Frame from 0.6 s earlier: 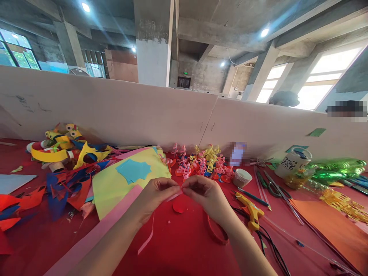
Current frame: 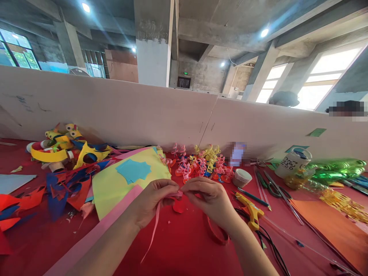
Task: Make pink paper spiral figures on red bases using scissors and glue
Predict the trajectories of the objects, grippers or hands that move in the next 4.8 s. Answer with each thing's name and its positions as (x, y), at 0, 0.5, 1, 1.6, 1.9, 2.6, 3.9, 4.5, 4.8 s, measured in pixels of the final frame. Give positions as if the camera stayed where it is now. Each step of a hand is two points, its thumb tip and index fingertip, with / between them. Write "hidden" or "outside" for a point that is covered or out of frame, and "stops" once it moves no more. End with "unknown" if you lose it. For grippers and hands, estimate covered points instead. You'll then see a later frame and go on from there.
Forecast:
thin pink paper strip: (159, 205) (159, 210) (168, 212) (184, 215) (184, 205) (187, 202) (190, 203) (196, 198) (196, 202)
left hand: (182, 187)/(180, 191) (183, 188)/(183, 191) (180, 183)/(174, 190) (182, 185)/(181, 189) (182, 186)/(182, 189) (184, 187)/(185, 190) (181, 187)/(185, 190) (182, 189)/(184, 196) (173, 201)/(173, 210)
right hand: (188, 192)/(180, 193) (183, 187)/(185, 191) (185, 191)/(179, 185) (184, 187)/(183, 187) (184, 186)/(185, 185) (185, 186)/(185, 185) (190, 186)/(186, 184) (183, 185)/(192, 185) (186, 191)/(181, 192)

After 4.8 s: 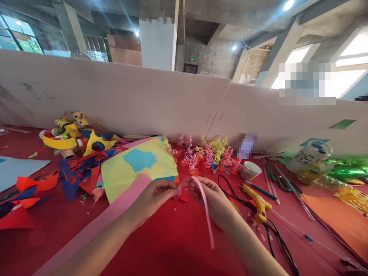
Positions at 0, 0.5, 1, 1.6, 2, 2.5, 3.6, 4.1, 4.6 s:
thin pink paper strip: (202, 192) (178, 190) (176, 193) (178, 193) (177, 200) (177, 209) (179, 216) stops
left hand: (178, 190)/(178, 199) (175, 211)/(175, 219) (174, 212)/(176, 217) (174, 213)/(175, 214) (174, 211)/(175, 221) (174, 208)/(171, 221) (175, 213)/(176, 221) stops
right hand: (192, 181)/(186, 182) (181, 210)/(178, 210) (180, 212)/(174, 210) (178, 213)/(178, 215) (178, 211)/(180, 208) (179, 216)/(175, 215) (176, 214)/(177, 214) (177, 212)/(180, 216) (178, 211)/(183, 220)

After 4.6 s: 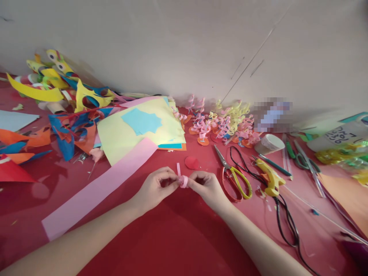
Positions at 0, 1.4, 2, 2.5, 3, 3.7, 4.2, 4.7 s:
thin pink paper strip: (183, 180) (184, 166) (181, 174) (183, 184) (179, 184) (182, 178) (182, 168) (184, 167)
right hand: (184, 179)/(187, 187) (185, 181)/(183, 183) (184, 183)/(181, 182) (183, 183)/(184, 179) (183, 182)/(184, 181) (186, 179)/(182, 177) (186, 181)/(182, 182) (184, 181)/(182, 182)

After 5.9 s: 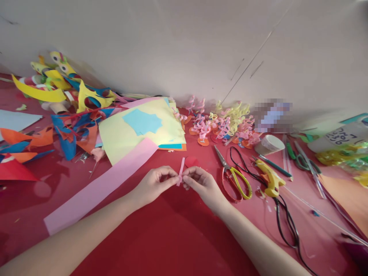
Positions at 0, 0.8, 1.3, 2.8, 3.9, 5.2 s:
thin pink paper strip: (181, 174) (182, 178) (182, 181) (183, 186) (185, 163) (182, 169)
right hand: (184, 178)/(184, 178) (186, 190)/(177, 188) (186, 188)/(178, 187) (181, 182)/(185, 183) (182, 180)/(184, 183) (184, 181)/(180, 182)

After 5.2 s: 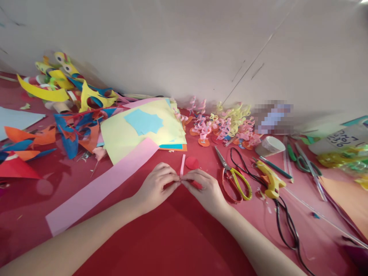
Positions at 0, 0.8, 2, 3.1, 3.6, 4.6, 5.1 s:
thin pink paper strip: (182, 169) (179, 168) (179, 170) (176, 183) (179, 165) (183, 172) (182, 180)

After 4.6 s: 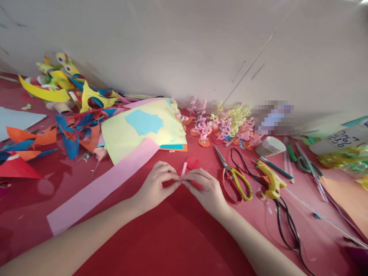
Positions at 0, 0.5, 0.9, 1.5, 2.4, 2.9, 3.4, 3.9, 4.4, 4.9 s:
thin pink paper strip: (183, 172) (182, 180) (182, 182) (176, 174) (179, 176) (179, 171) (181, 172) (184, 172) (183, 169) (181, 190)

